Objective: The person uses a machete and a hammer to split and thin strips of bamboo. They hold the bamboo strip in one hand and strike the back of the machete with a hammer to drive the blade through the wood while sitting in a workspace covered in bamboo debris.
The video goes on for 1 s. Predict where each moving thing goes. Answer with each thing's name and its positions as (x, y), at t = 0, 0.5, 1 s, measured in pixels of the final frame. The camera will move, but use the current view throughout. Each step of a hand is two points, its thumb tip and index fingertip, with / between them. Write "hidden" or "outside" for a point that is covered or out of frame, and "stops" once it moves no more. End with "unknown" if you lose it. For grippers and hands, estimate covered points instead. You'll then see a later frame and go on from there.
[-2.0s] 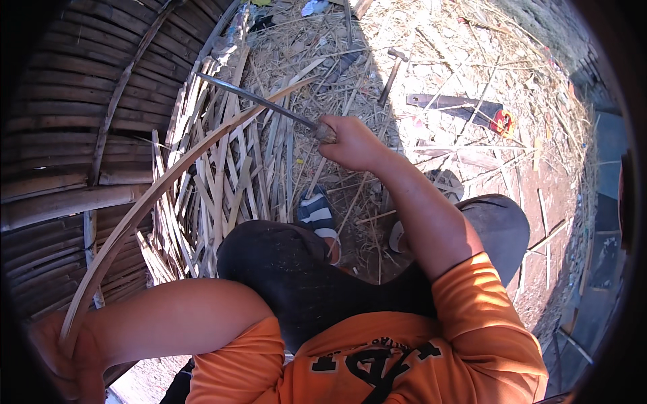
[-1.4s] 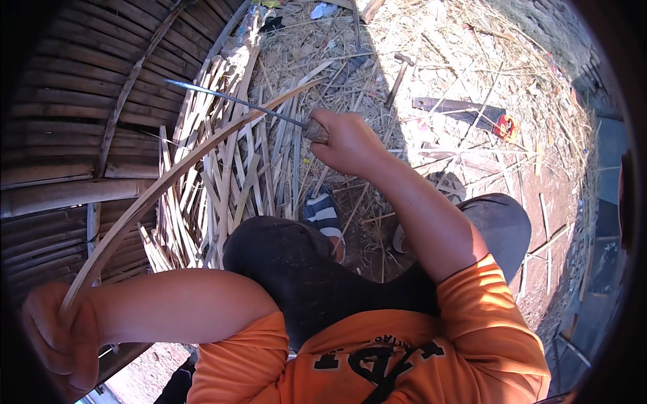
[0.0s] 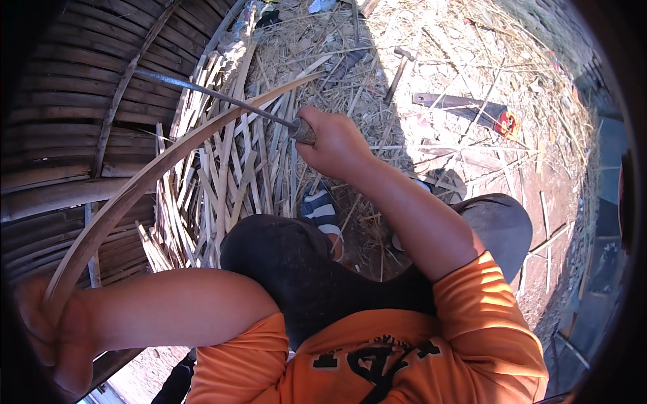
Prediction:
machete with wooden handle: (235, 102) (261, 95) (270, 101)
long shaved bamboo strip: (167, 159) (167, 154) (189, 158)
right hand: (308, 145)/(309, 120) (318, 141)/(320, 120) (319, 146)/(320, 129)

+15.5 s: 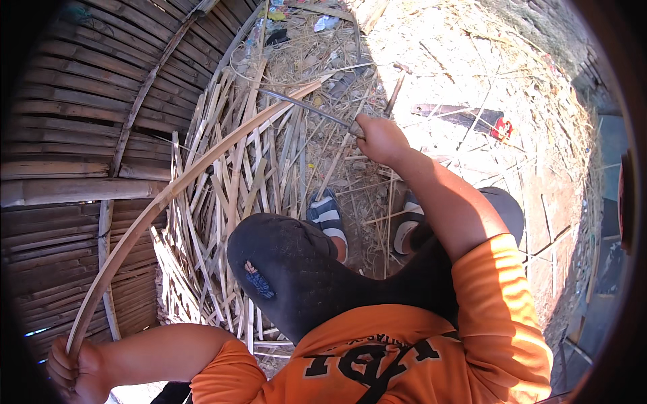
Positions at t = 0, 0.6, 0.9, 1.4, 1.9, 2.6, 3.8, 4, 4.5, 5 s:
machete with wooden handle: (315, 110) (359, 86) (408, 56) (377, 46) (385, 53) (308, 118) (282, 111) (272, 107) (272, 98) (283, 107)
long shaved bamboo strip: hidden (209, 202) (211, 188) (207, 160) (190, 157) (166, 149) (175, 140) (174, 142) (170, 144) (185, 133)
right hand: (362, 140)/(365, 128) (413, 115)/(415, 102) (431, 106)/(434, 97) (395, 105)/(400, 96) (395, 106)/(400, 101) (331, 159)/(337, 148) (322, 164)/(325, 151) (316, 154)/(319, 141) (309, 152)/(316, 140) (321, 162)/(327, 143)

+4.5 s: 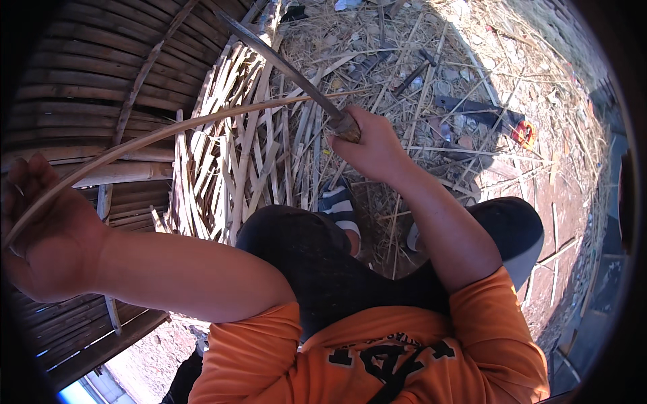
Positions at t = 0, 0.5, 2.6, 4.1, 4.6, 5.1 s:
machete with wooden handle: (295, 77) (306, 88) (290, 97) (371, 112) (374, 118) (435, 78)
long shaved bamboo strip: (172, 129) (191, 114) (199, 127) (225, 127) (219, 127) (254, 120)
right hand: (335, 142)/(342, 129) (346, 153)/(353, 132) (348, 161)/(345, 141) (388, 155)/(391, 145) (383, 157)/(389, 148) (426, 122)/(429, 118)

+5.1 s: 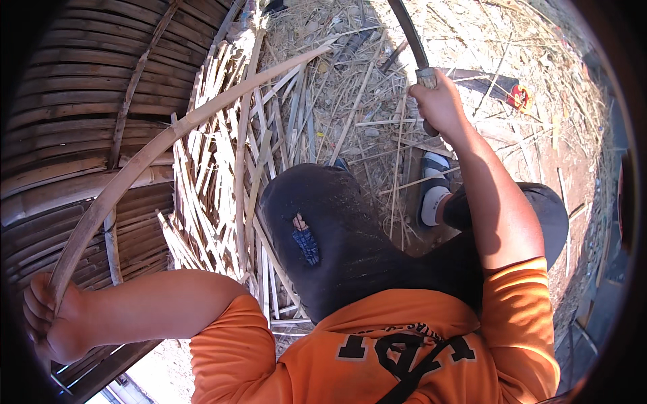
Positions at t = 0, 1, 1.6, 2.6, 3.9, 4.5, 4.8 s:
machete with wooden handle: (414, 45) (499, 17) (482, 26) outside outside outside hidden
long shaved bamboo strip: (240, 110) (270, 107) (271, 105) hidden hidden hidden hidden
wide pale bamboo strip: (244, 116) (244, 116) (242, 110) (176, 76) outside outside outside
right hand: (412, 89)/(415, 86) (500, 75)/(505, 75) (482, 81)/(485, 72) (404, 50)/(405, 20) (420, 34)/(427, 15) (449, 37)/(454, 28) (507, 26)/(503, 20)

